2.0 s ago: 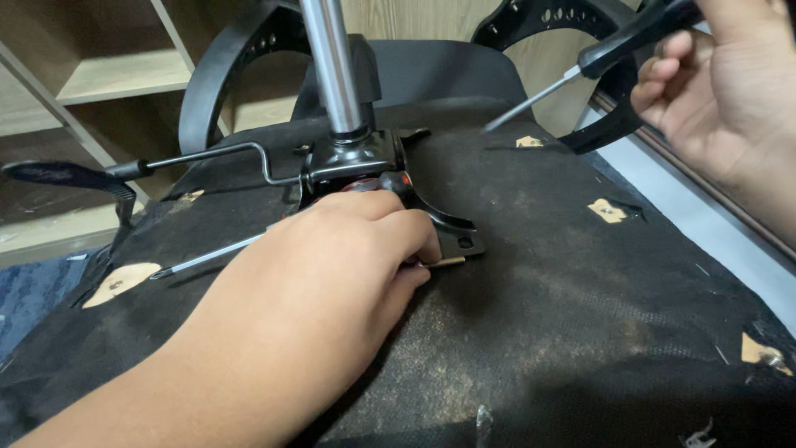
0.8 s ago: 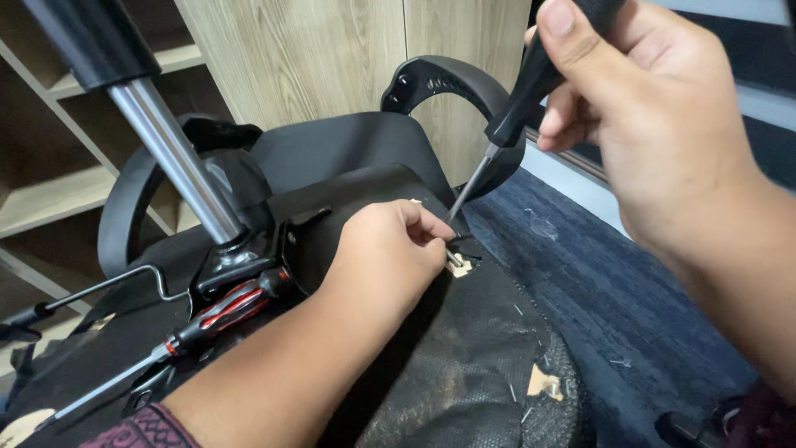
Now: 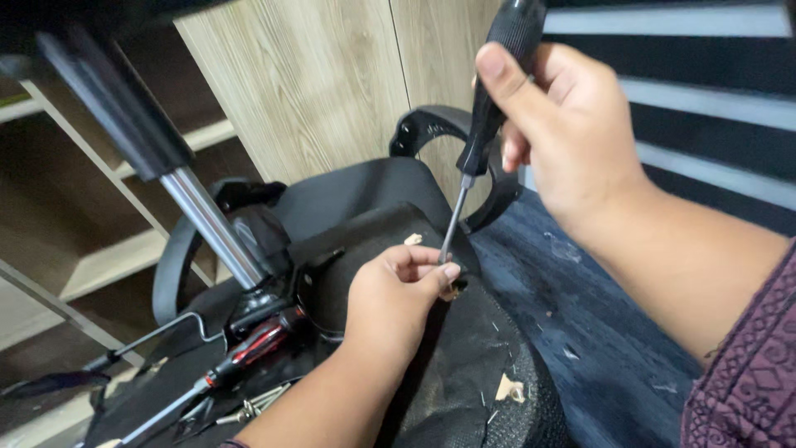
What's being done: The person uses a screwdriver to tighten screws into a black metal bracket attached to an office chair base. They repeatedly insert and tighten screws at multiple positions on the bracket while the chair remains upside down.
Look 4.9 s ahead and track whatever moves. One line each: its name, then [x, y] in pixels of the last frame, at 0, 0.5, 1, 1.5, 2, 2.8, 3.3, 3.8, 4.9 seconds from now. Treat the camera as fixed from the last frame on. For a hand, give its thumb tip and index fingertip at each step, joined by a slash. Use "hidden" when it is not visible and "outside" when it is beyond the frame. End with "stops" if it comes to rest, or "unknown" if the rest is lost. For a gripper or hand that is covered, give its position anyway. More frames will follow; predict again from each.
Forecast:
black-handled screwdriver: [483, 131] [423, 132] [410, 139] [427, 135] [375, 159] [427, 144] [439, 123] [429, 137] [417, 138]
left hand: [454, 270]/[449, 262] [450, 265]/[450, 261] [452, 268]/[454, 268] [436, 273]/[440, 272] [448, 271]/[450, 283] [445, 282]/[444, 281] stops
right hand: [490, 56]/[488, 91] [393, 117]/[404, 92] [405, 150]/[402, 83] [424, 150]/[426, 85] [378, 174]/[354, 100] [426, 152]/[420, 132] [429, 123]/[435, 95] [418, 143]/[419, 120] [402, 151]/[407, 117]

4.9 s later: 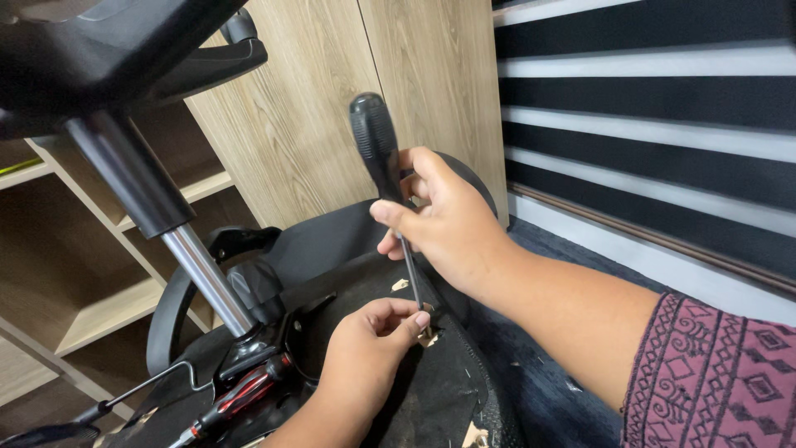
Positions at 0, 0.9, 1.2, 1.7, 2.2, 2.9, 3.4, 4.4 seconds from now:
black-handled screwdriver: [391, 193] [399, 186] [401, 184] [397, 190] [392, 192] [399, 191] [370, 203] [381, 199]
right hand: [377, 206]/[381, 174] [376, 195]/[394, 164] [377, 190]/[396, 162] [376, 197]/[391, 168] [366, 213]/[392, 171] [393, 177]/[381, 158] [367, 220]/[369, 169] [367, 211]/[373, 167]

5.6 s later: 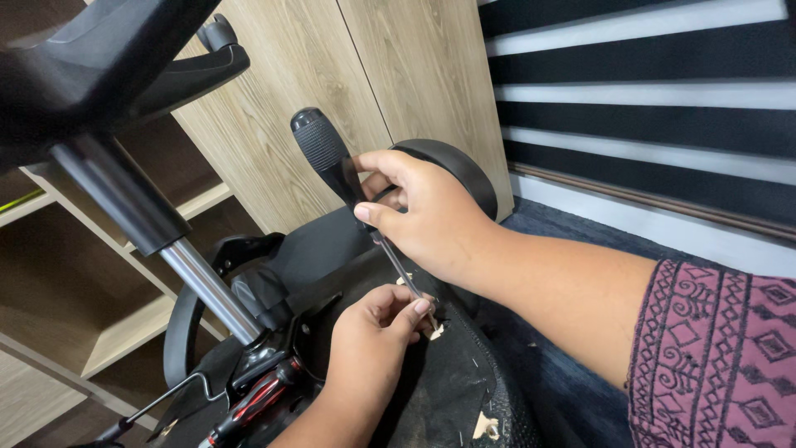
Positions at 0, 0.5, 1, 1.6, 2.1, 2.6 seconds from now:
black-handled screwdriver: [358, 203] [347, 218] [364, 194] [354, 203] [338, 222] [352, 212]
right hand: [360, 214]/[348, 170] [343, 243]/[346, 201] [357, 213]/[358, 168] [354, 218]/[338, 186] [334, 250]/[335, 205] [349, 236]/[353, 203]

